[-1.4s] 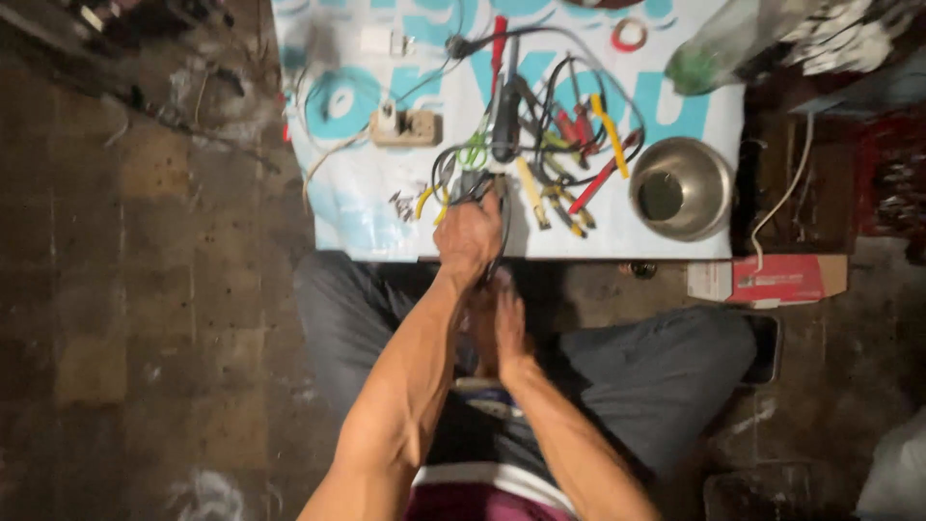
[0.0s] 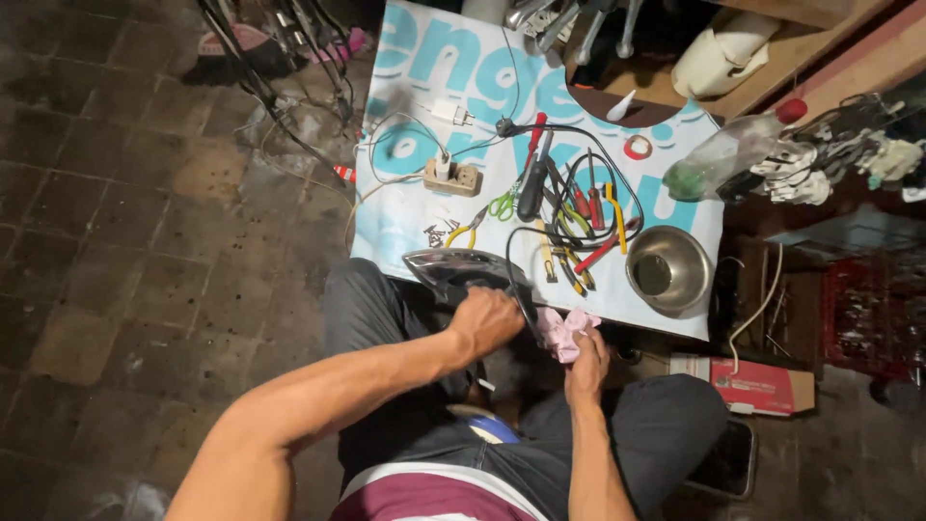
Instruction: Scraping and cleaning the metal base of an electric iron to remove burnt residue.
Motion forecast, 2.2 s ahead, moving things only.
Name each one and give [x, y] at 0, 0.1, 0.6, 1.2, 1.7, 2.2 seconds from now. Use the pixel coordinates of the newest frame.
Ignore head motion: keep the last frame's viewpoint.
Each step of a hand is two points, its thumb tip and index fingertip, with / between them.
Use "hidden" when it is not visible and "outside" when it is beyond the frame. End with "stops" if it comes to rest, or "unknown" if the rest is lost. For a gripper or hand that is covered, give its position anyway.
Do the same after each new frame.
electric iron with black cord: [466, 279] [474, 284] [495, 311] [502, 309] [502, 286] [498, 275]
pink cloth: [564, 333] [561, 332] [553, 317] [554, 305] [528, 301] [537, 288]
left hand: [503, 310]/[498, 311] [504, 320]/[495, 324] [513, 349]/[499, 351] [502, 324]/[500, 321] [490, 314]/[521, 307] [512, 275]/[488, 275]
right hand: [573, 332]/[578, 322] [574, 331]/[584, 321] [556, 321]/[558, 316] [554, 304]/[567, 291] [527, 298]/[525, 296] [529, 285]/[524, 288]

